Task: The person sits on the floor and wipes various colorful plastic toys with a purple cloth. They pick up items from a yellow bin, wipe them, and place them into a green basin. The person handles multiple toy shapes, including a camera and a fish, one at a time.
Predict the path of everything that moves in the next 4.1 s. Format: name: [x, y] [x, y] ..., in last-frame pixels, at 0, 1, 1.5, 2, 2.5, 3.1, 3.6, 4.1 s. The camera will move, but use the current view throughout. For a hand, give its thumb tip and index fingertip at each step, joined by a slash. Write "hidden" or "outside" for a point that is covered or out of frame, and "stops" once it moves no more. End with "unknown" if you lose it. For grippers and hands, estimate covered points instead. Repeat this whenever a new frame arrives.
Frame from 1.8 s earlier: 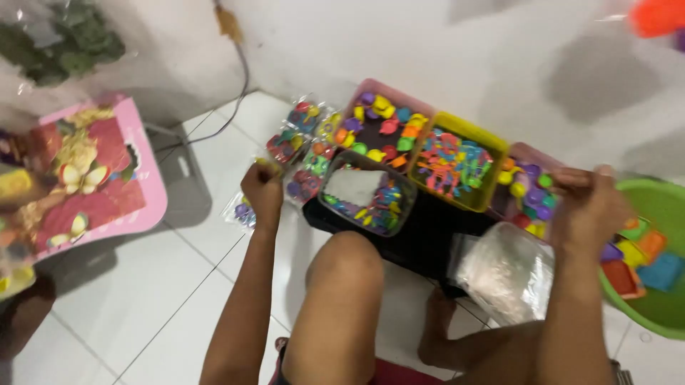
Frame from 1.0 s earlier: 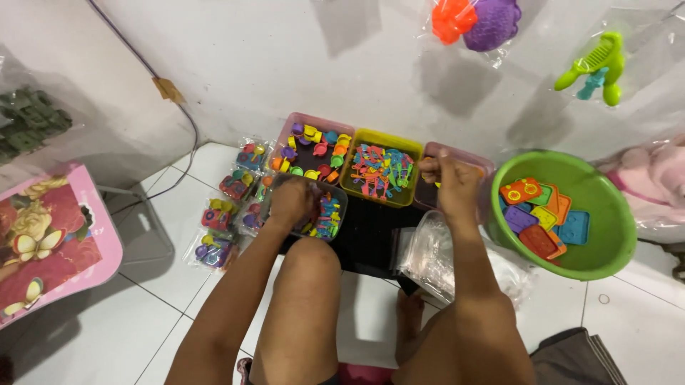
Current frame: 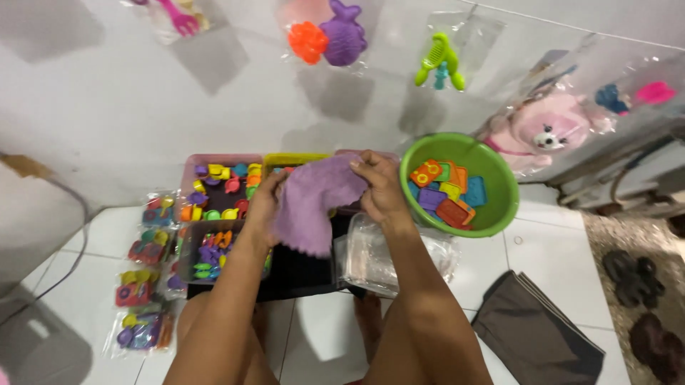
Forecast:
purple and white cloth: [314, 199] [336, 199] [317, 183] [284, 170] [287, 173] [276, 170] [291, 179] [328, 168]
orange toy stove: [426, 172] [418, 175] [418, 162] [305, 171] [300, 180] [297, 184] [306, 183] [311, 169]
left hand: [286, 171]/[296, 176] [305, 171]/[322, 171] [298, 169]/[312, 169] [277, 160]/[290, 163] [276, 162]/[294, 159] [295, 175]/[294, 173] [303, 177]/[292, 169] [315, 188]/[310, 161]
right hand: [347, 157]/[354, 159] [418, 181]/[430, 164] [414, 165]/[423, 166] [291, 197]/[299, 172] [281, 206]/[297, 169] [280, 218]/[301, 155] [318, 177]/[322, 173] [318, 175]/[327, 155]

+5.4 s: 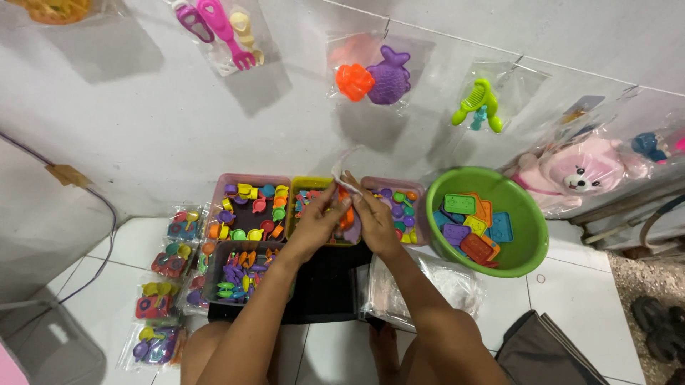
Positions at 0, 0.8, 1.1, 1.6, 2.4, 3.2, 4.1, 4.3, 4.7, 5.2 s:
purple and white cloth: [347, 186] [329, 186] [335, 191] [347, 206] [333, 185] [321, 194] [312, 205] [327, 198] [332, 205] [342, 199]
orange toy stove: [345, 210] [319, 191] [326, 195] [321, 192] [335, 212] [310, 213] [319, 217] [321, 218] [322, 212] [342, 220]
left hand: [346, 204]/[334, 182] [312, 177]/[311, 164] [320, 183]/[320, 163] [315, 178]/[310, 169] [326, 194]/[332, 187] [280, 182]/[306, 174] [301, 190]/[317, 190] [292, 187]/[319, 188] [298, 187]/[325, 189] [347, 203]/[339, 186]
right hand: [354, 196]/[341, 180] [338, 207]/[323, 193] [346, 199]/[329, 190] [354, 200]/[343, 201] [344, 203]/[335, 186] [328, 218]/[312, 200] [326, 224]/[309, 205] [336, 210]/[319, 193] [339, 209]/[327, 190] [349, 201]/[338, 183]

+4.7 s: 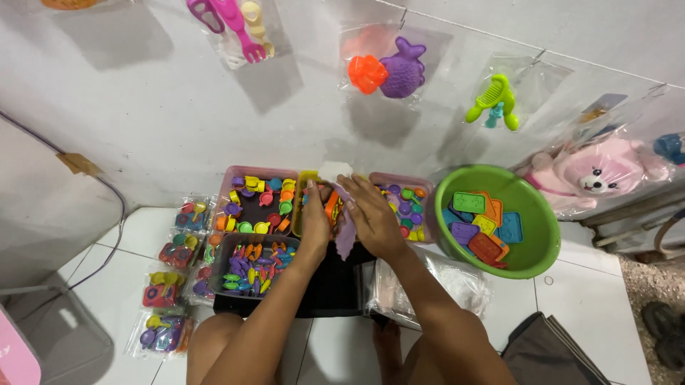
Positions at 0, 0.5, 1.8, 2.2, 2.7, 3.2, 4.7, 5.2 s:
purple and white cloth: [342, 198] [352, 192] [353, 186] [347, 203] [342, 216] [350, 195] [337, 213] [343, 209]
orange toy stove: [331, 205] [351, 214] [346, 198] [333, 189] [324, 188] [341, 201] [323, 192] [331, 191]
left hand: [307, 180]/[334, 182] [357, 197]/[349, 180] [345, 193]/[344, 176] [333, 181]/[324, 157] [317, 180]/[314, 162] [331, 187]/[336, 172] [307, 176]/[316, 168] [323, 175]/[326, 162]
right hand: [349, 202]/[338, 183] [359, 195]/[348, 177] [358, 195]/[350, 175] [353, 202]/[344, 186] [347, 207]/[341, 194] [357, 197]/[347, 177] [345, 208]/[330, 206] [349, 204]/[334, 197]

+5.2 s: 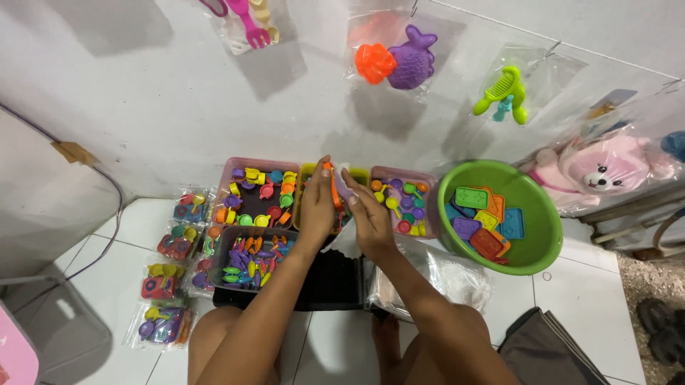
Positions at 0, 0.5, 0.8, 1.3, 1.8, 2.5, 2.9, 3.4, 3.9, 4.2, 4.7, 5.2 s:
purple and white cloth: [345, 203] [346, 192] [354, 187] [347, 182] [323, 197] [340, 198] [338, 198] [352, 177] [354, 182] [362, 186] [369, 203] [367, 203]
orange toy stove: [333, 185] [333, 186] [345, 189] [345, 201] [306, 173] [325, 189] [326, 191] [346, 200] [342, 192] [344, 189] [358, 185] [353, 176]
left hand: [325, 168]/[327, 155] [323, 173]/[326, 157] [335, 177]/[338, 155] [339, 177]/[354, 181] [293, 162]/[305, 157] [308, 174]/[316, 159] [310, 176]/[320, 162] [338, 182]/[344, 171] [351, 190]/[345, 170] [363, 194]/[342, 160] [365, 204]/[364, 167] [348, 186]/[328, 165]
right hand: [351, 198]/[335, 191] [352, 195]/[339, 182] [359, 186]/[350, 169] [351, 191]/[344, 170] [329, 212]/[316, 192] [346, 195]/[338, 179] [343, 200]/[338, 177] [357, 191]/[349, 169] [365, 190]/[354, 171] [370, 187]/[359, 169] [369, 182]/[373, 171] [375, 178]/[381, 162]

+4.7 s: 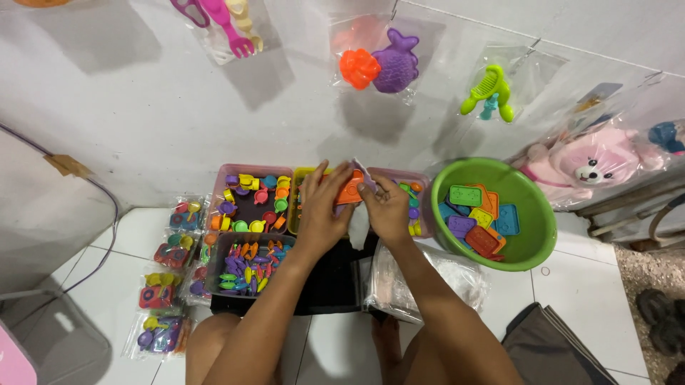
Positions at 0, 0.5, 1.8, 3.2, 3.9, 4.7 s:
purple and white cloth: [361, 205] [359, 206] [365, 203] [351, 189] [333, 192] [339, 193]
orange toy stove: [349, 188] [343, 179] [350, 201] [327, 187] [324, 191] [334, 207]
left hand: [356, 206]/[354, 170] [338, 189]/[319, 169] [344, 189]/[340, 186] [315, 168]/[333, 188] [315, 171]/[330, 195] [319, 179]/[334, 186]
right hand: [360, 185]/[364, 173] [366, 181]/[371, 164] [358, 182]/[361, 180] [358, 192]/[351, 196] [339, 210]/[328, 198] [343, 201]/[333, 194]

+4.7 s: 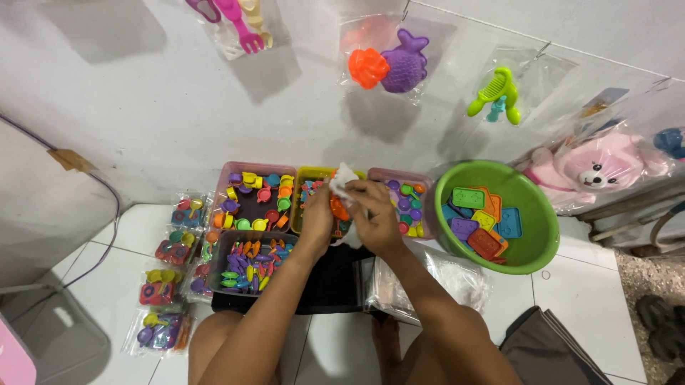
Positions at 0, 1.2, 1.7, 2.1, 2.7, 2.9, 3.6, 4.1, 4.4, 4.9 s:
purple and white cloth: [344, 192] [362, 203] [353, 193] [353, 189] [349, 205] [348, 203] [340, 183] [334, 197] [342, 224] [335, 188]
orange toy stove: [338, 206] [346, 187] [345, 203] [343, 199] [337, 193] [335, 193] [330, 187] [327, 172] [335, 172] [321, 176]
left hand: [324, 177]/[338, 185] [337, 180]/[350, 198] [337, 185]/[352, 195] [332, 182]/[353, 190] [326, 172]/[337, 202] [325, 175]/[332, 203] [319, 169]/[333, 191] [322, 180]/[326, 169] [330, 181]/[328, 156] [305, 179]/[305, 168]
right hand: [347, 200]/[338, 193] [377, 182]/[375, 182] [351, 194]/[344, 181] [354, 193]/[346, 182] [350, 195]/[344, 188] [350, 194]/[345, 186] [341, 200]/[331, 190] [336, 209]/[326, 200] [345, 198]/[341, 201] [335, 208]/[322, 200]

